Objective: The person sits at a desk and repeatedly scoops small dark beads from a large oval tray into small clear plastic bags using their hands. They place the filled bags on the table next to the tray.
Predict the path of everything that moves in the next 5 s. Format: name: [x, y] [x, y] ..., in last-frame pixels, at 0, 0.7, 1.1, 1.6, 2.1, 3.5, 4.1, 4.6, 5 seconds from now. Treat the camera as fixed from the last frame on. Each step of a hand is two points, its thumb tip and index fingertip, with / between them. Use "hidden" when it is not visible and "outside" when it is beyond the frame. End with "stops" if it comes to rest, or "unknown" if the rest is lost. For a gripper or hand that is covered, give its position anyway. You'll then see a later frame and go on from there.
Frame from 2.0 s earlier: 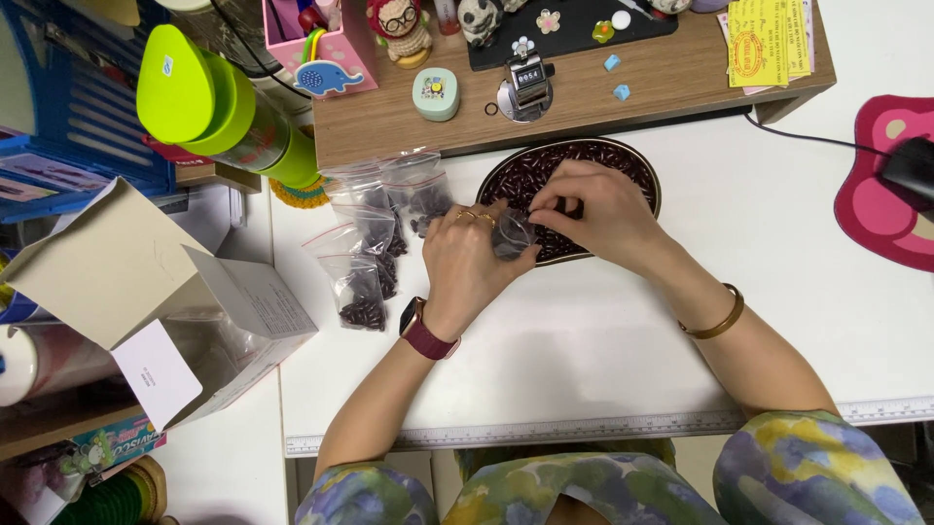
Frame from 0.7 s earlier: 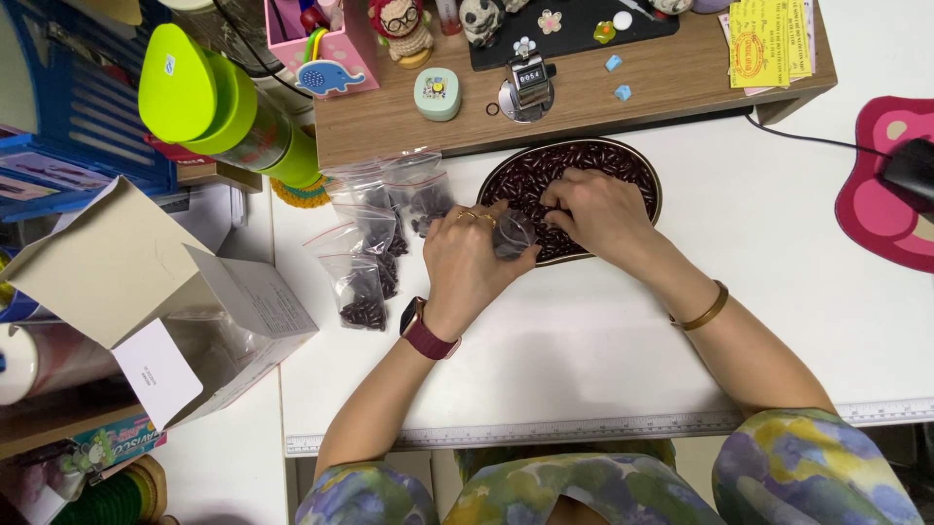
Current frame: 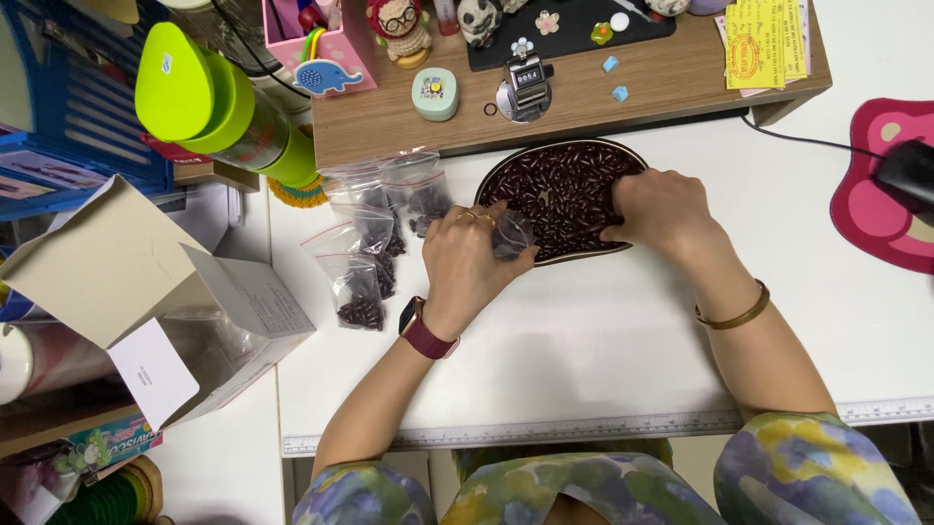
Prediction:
right hand: [611, 233]/[630, 221] [585, 216]/[584, 196] [571, 210]/[569, 206] [567, 203]/[564, 182] [530, 230]/[523, 225] [536, 229]/[536, 235] [573, 223]/[576, 192] [548, 219]/[545, 216] [548, 217]/[543, 216]

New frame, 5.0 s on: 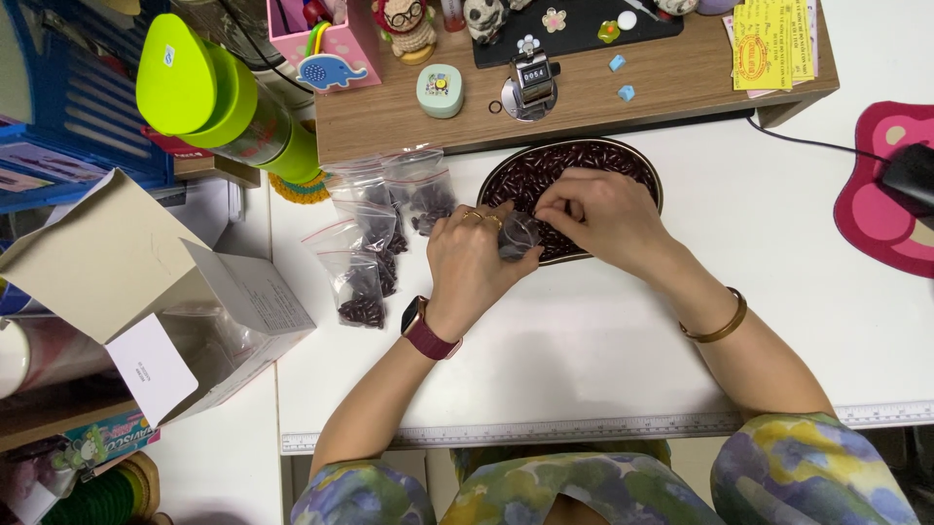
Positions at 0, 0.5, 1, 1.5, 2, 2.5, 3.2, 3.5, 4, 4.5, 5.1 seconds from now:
right hand: [551, 215]/[545, 215] [560, 213]/[560, 206] [564, 221]/[562, 199] [544, 218]/[540, 221] [556, 220]/[558, 214] [576, 228]/[578, 202] [570, 231]/[575, 211] [559, 209]/[556, 203] [568, 221]/[570, 215] [565, 216]/[566, 210] [558, 218]/[556, 211]

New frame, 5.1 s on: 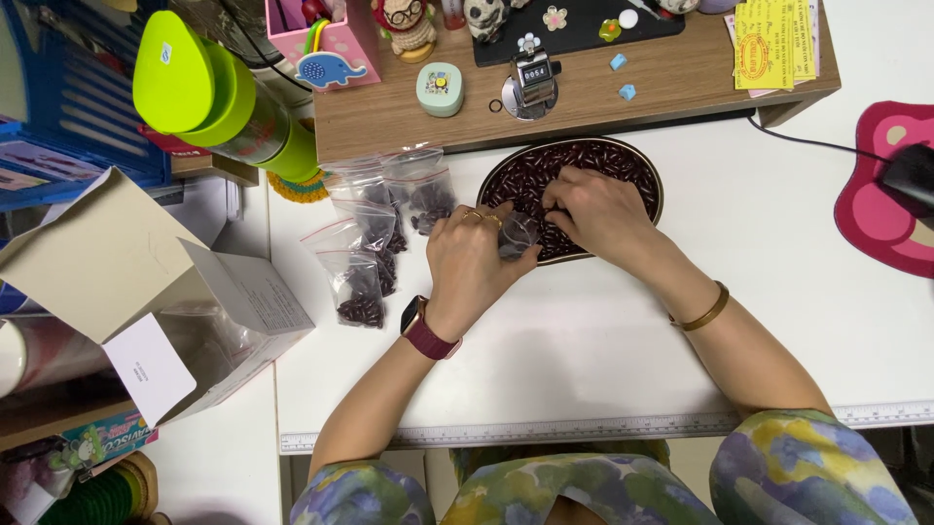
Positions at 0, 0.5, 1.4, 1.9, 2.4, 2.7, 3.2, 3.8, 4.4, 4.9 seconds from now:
right hand: [558, 216]/[555, 208] [549, 211]/[545, 208] [595, 240]/[620, 227] [553, 219]/[547, 212] [536, 223]/[534, 215] [576, 223]/[577, 213] [559, 206]/[554, 202] [543, 222]/[538, 218] [566, 219]/[567, 219] [573, 219]/[571, 208]

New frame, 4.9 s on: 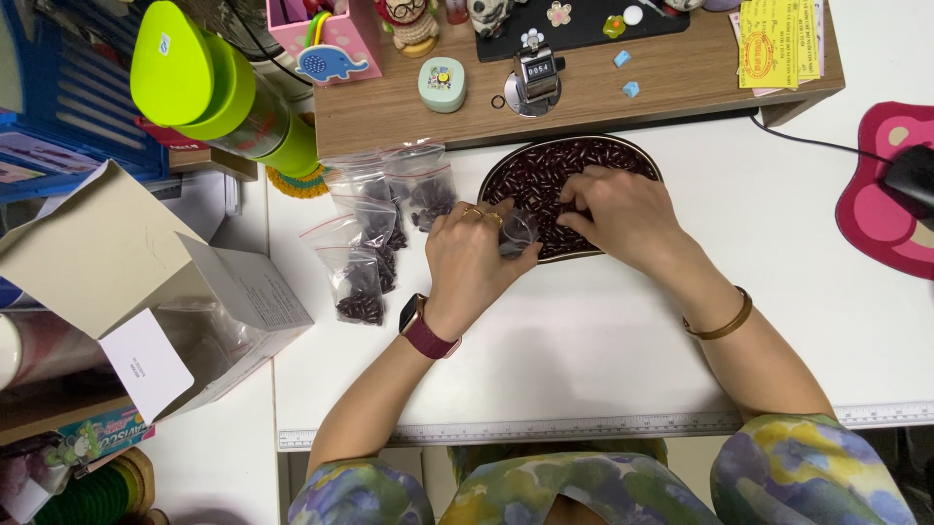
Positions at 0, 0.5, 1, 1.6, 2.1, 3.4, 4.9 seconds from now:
right hand: [575, 217]/[573, 205] [555, 213]/[555, 209] [553, 232]/[549, 187] [566, 221]/[566, 213] [571, 220]/[572, 200] [557, 205]/[552, 202] [550, 217]/[554, 214]

